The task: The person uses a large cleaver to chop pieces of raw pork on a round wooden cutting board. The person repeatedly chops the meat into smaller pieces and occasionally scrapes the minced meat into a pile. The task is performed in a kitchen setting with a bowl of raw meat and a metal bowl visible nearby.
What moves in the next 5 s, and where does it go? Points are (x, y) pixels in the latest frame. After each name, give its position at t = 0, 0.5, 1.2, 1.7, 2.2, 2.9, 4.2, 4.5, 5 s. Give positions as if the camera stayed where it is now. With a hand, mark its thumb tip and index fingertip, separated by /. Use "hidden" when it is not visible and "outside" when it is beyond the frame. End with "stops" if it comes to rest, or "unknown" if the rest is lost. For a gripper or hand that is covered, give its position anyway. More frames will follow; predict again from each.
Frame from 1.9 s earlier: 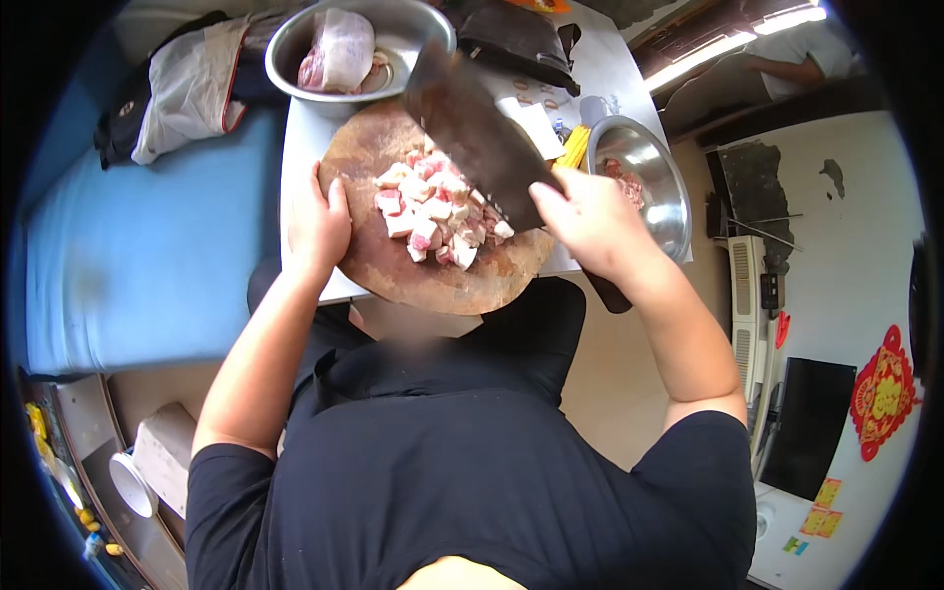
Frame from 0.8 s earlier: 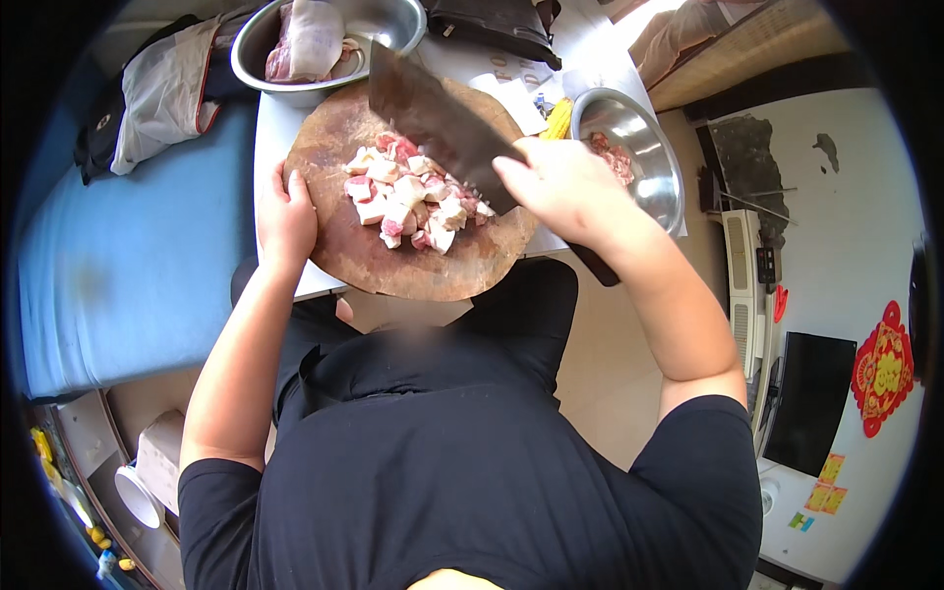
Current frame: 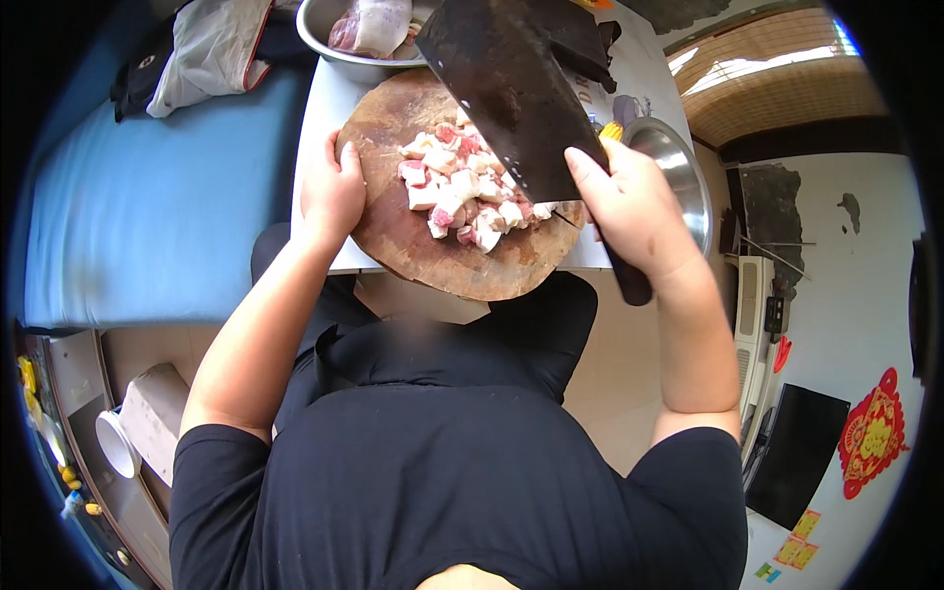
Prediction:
large cleaver with wooden handle: (519, 112) (518, 134) (515, 132) (519, 123) (534, 101) (516, 110) (522, 128) (516, 131) (521, 114)
right hand: (564, 159)/(570, 174) (565, 168)/(574, 179) (546, 173)/(559, 174) (575, 157)/(579, 162) (577, 150)/(579, 160) (565, 155)/(569, 162) (564, 153)/(572, 159) (552, 165)/(565, 168) (575, 149)/(581, 145)

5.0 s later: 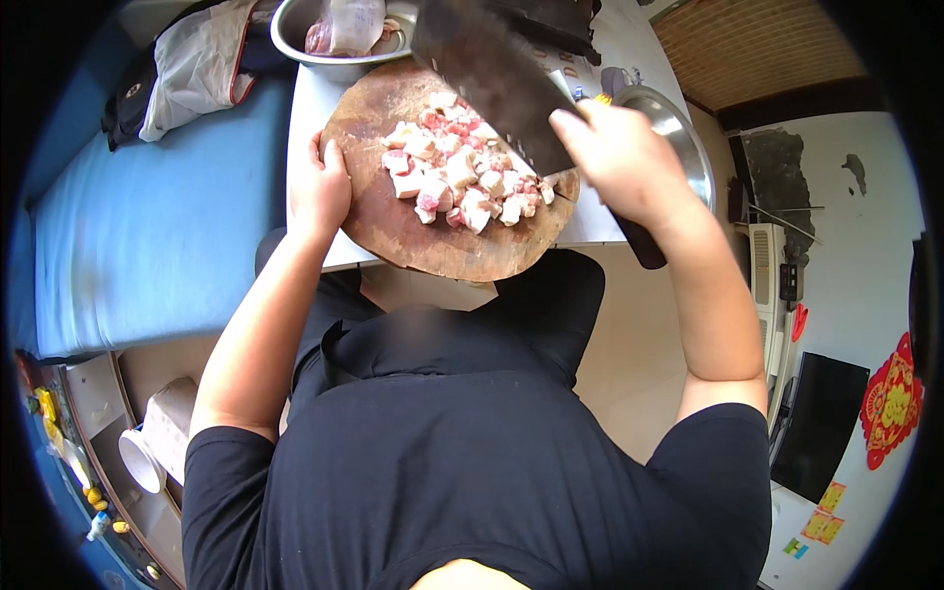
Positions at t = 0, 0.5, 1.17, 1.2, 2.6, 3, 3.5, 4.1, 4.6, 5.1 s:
large cleaver with wooden handle: (499, 91) (479, 87) (521, 79) (519, 78) (548, 76) (537, 75) (502, 125) (500, 94) (463, 130) (473, 128)
right hand: (557, 119)/(565, 116) (533, 128)/(539, 129) (550, 125)/(564, 131) (548, 130)/(563, 135) (601, 108)/(600, 129) (579, 119)/(588, 133) (542, 165)/(565, 161) (558, 134)/(565, 130) (513, 170)/(527, 163) (522, 155)/(549, 162)

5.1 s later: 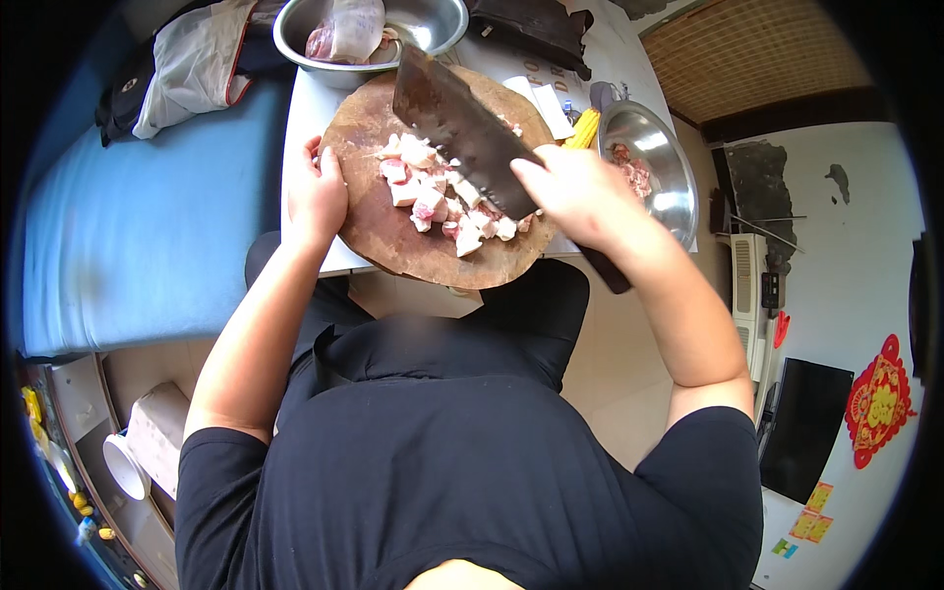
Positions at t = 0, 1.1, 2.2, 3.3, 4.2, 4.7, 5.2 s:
large cleaver with wooden handle: (469, 139) (485, 128) (407, 9) (419, 118) (437, 99) (462, 107) (424, 125)
left hand: (328, 148)/(317, 139) (329, 150)/(324, 139) (330, 92)/(307, 82) (352, 143)/(323, 146) (372, 112)/(338, 127) (420, 150)/(390, 154) (385, 133)/(363, 152)
right hand: (517, 166)/(541, 173) (517, 170)/(533, 171) (573, 249)/(571, 236) (560, 244)/(564, 235) (559, 209)/(562, 221) (561, 212)/(563, 225) (566, 214)/(567, 228)

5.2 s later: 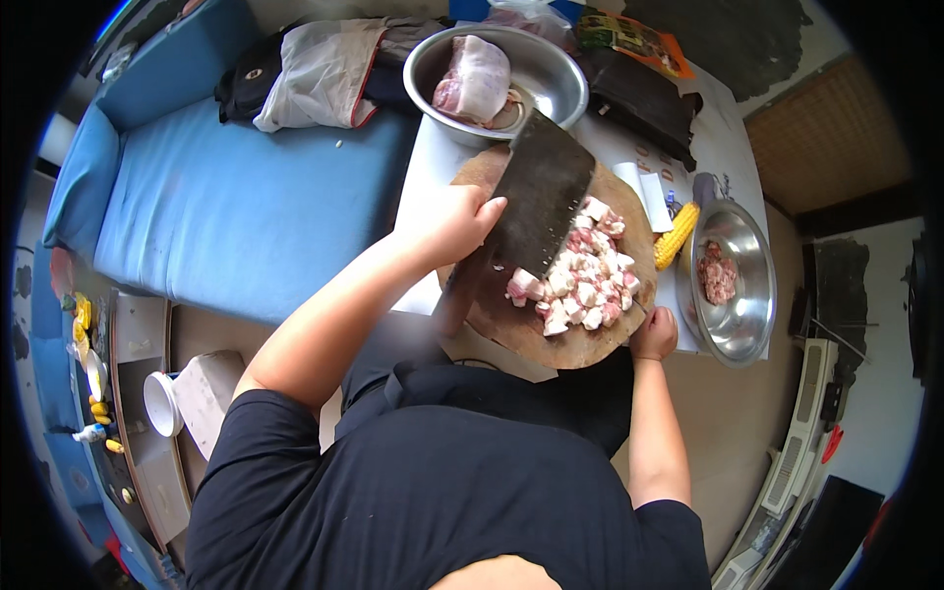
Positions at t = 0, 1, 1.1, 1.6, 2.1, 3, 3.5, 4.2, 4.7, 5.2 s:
large cleaver with wooden handle: (537, 204) (542, 201) (542, 201) (542, 201) (542, 201) (542, 201) (515, 198) (532, 182) (559, 175) (587, 158)
left hand: (501, 205)/(478, 216) (339, 156)/(332, 154) (341, 156)/(335, 155) (327, 164)/(321, 163) (347, 154)/(339, 157) (555, 244)/(555, 237) (459, 251)/(447, 228) (493, 244)/(488, 220) (514, 241)/(510, 216) (539, 231)/(538, 205)
right hand: (651, 306)/(649, 319) (663, 337)/(667, 343) (666, 341)/(670, 347) (661, 327)/(663, 331) (667, 327)/(668, 331) (650, 305)/(649, 313) (647, 303)/(647, 312) (642, 301)/(642, 309) (646, 304)/(646, 313) (649, 307)/(648, 315)

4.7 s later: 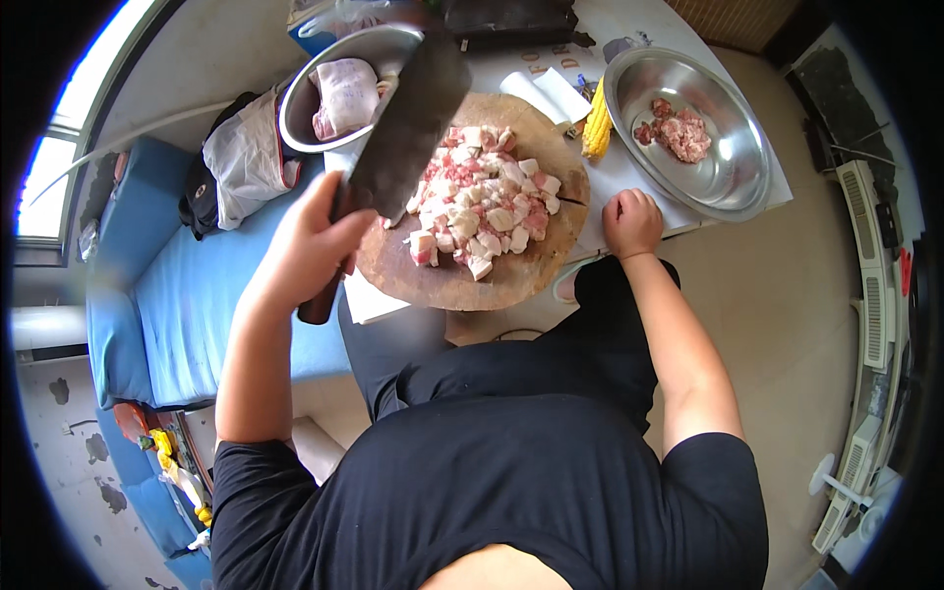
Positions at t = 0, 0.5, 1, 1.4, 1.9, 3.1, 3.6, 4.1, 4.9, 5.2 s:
large cleaver with wooden handle: (404, 133) (405, 103) (424, 145) (421, 147) (345, 126) (426, 149) (435, 143) (377, 107) (385, 111) (398, 115)
left hand: (370, 216)/(363, 197) (367, 197)/(363, 175) (399, 224)/(385, 212) (395, 207)/(384, 202) (317, 204)/(310, 201) (391, 219)/(380, 204) (405, 225)/(390, 200) (352, 198)/(345, 180) (360, 196)/(352, 179) (370, 194)/(360, 184)
right hand: (614, 198)/(620, 206) (619, 200)/(624, 208) (614, 196)/(618, 201) (433, 312)/(448, 288) (437, 279)/(444, 275) (592, 186)/(598, 196) stops

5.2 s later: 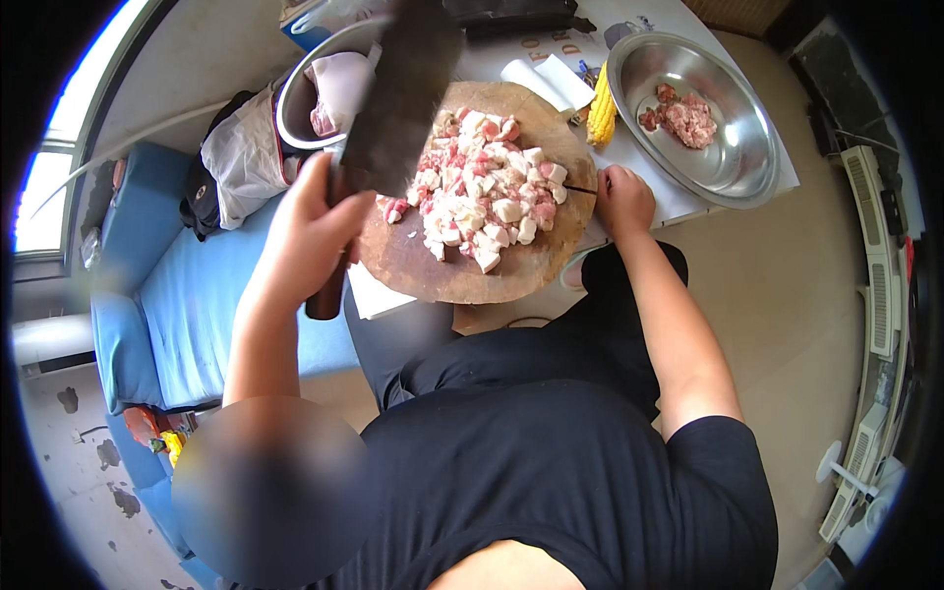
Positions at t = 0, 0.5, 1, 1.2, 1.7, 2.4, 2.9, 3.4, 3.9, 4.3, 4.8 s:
large cleaver with wooden handle: (395, 109) (379, 102) (440, 143) (399, 96) (407, 127) (397, 101) (444, 143) (421, 124) (409, 98) (435, 119) (462, 164)
left hand: (370, 192)/(360, 182) (352, 200)/(344, 176) (402, 230)/(397, 206) (359, 205)/(355, 176) (383, 224)/(371, 202) (371, 207)/(360, 189) (407, 223)/(394, 200) (392, 212)/(380, 193) (387, 212)/(374, 185) (400, 241)/(389, 199) (410, 253)/(399, 222)

